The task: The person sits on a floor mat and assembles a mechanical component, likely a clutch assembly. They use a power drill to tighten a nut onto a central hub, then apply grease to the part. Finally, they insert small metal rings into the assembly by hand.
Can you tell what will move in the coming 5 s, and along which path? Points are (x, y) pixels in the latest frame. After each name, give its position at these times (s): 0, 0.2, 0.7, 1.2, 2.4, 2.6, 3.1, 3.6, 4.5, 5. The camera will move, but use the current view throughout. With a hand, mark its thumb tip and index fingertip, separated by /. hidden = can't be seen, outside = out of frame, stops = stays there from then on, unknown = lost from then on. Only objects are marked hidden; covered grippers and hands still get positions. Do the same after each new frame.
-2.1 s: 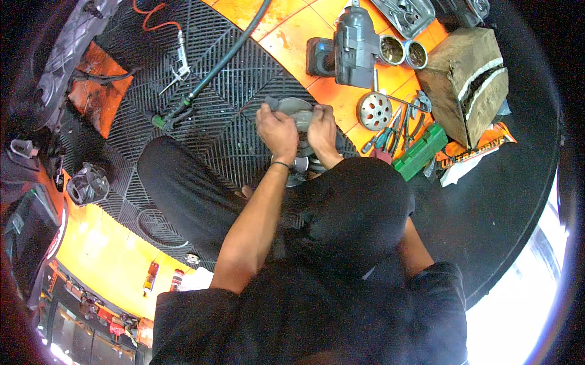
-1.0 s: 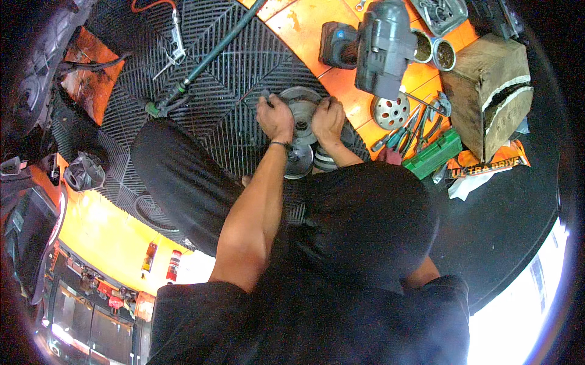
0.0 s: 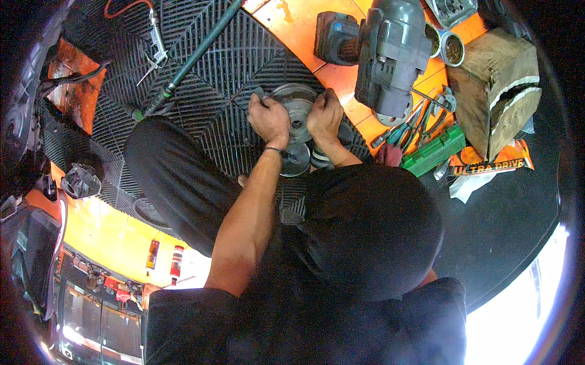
left hand: (265, 97)/(254, 95) (263, 97)/(252, 95) (266, 101)/(254, 96) (268, 102)/(256, 95) (270, 100)/(262, 93) (270, 100)/(262, 92) (273, 98)/(264, 88) (274, 102)/(265, 91) (275, 97)/(267, 85) (267, 100)/(261, 90)

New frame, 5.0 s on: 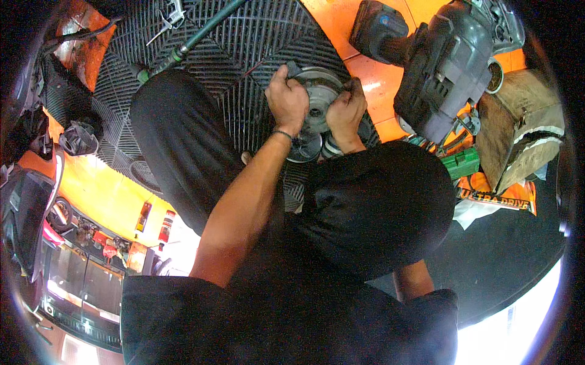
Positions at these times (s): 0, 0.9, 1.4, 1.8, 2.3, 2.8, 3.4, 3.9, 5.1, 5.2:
left hand: (288, 80)/(283, 68) (283, 86)/(278, 76) (285, 82)/(276, 70) (285, 88)/(278, 76) (286, 89)/(278, 76) (304, 72)/(289, 64) (303, 74)/(295, 64) (305, 70)/(297, 60) stops
right hand: (347, 92)/(347, 80) (343, 84)/(342, 75) (342, 85)/(343, 77) (346, 90)/(344, 83) (345, 88)/(344, 82) (346, 85)/(345, 78) (345, 82)/(346, 80) (349, 76)/(348, 73) (348, 77)/(346, 68) (347, 75)/(345, 65)

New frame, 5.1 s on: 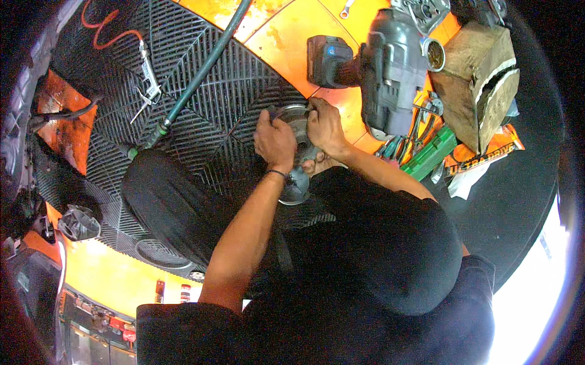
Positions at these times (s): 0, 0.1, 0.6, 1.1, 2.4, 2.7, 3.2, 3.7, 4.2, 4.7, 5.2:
left hand: (275, 120)/(263, 110) (275, 118)/(266, 108) (309, 98)/(292, 108) (299, 99)/(291, 112) (298, 101)/(292, 107) (297, 101)/(290, 109) (298, 96)/(289, 108) (296, 106)/(290, 108) stops
right hand: (314, 111)/(309, 104) (313, 110)/(308, 102) (311, 110)/(308, 108) (306, 122)/(305, 118) (321, 115)/(321, 111) (307, 114)/(307, 111) (306, 112)/(305, 106) (305, 114)/(305, 104) (311, 110)/(309, 109) (309, 112)/(307, 108) (312, 118)/(311, 114)

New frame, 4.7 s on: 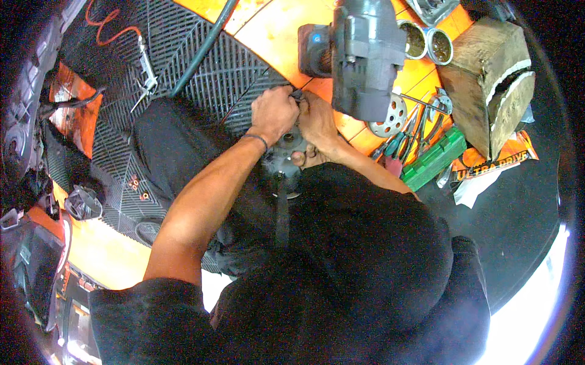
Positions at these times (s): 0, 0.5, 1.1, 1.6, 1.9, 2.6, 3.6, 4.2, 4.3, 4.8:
thin metal ring nut: hidden hidden hidden hidden hidden (305, 128) (294, 137) stops
right hand: (303, 104)/(302, 100) (304, 110)/(304, 106) outside outside outside (314, 125)/(313, 119) (292, 150)/(296, 132) stops

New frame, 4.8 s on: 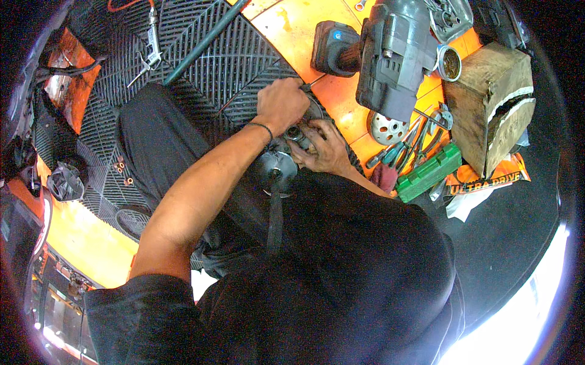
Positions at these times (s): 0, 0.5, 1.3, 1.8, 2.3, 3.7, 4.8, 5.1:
thin metal ring nut: (294, 132) (293, 132) hidden hidden hidden (236, 151) stops
left hand: (297, 93)/(299, 89) (297, 93)/(298, 89) (295, 91)/(296, 89) (279, 89)/(274, 88) (279, 95)/(277, 95) (313, 83)/(309, 90) (293, 77)/(288, 88) (304, 80)/(294, 89)
right hand: (293, 145)/(301, 125) (291, 146)/(298, 127) (312, 89)/(312, 94) (312, 90)/(312, 94) (310, 95)/(310, 95) (324, 90)/(326, 92) (311, 84)/(312, 85) (310, 84)/(312, 89)

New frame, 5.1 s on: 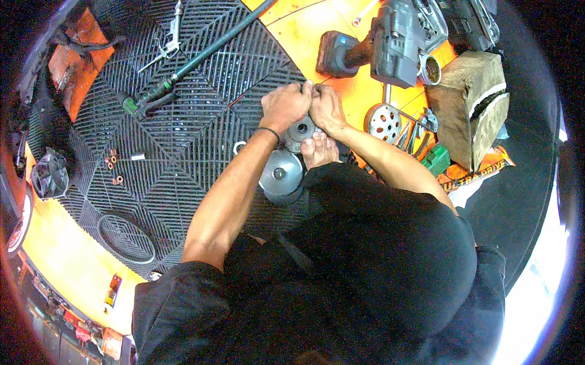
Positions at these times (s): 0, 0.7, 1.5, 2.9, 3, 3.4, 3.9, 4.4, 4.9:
thin metal ring nut: (240, 149) hidden hidden hidden hidden hidden (326, 128) (309, 126) (305, 127)
left hand: (309, 83)/(297, 96) (314, 93)/(308, 101) (311, 95)/(305, 102) (312, 89)/(302, 101) (315, 87)/(303, 96) (311, 89)/(303, 101) (311, 92)/(305, 100) stops
right hand: (313, 89)/(313, 96) (322, 91)/(320, 98) (247, 181)/(240, 178) (322, 88)/(320, 97) (325, 87)/(322, 96) (326, 88)/(321, 96) (329, 129)/(327, 123) (311, 138)/(315, 118) (307, 142)/(312, 122)

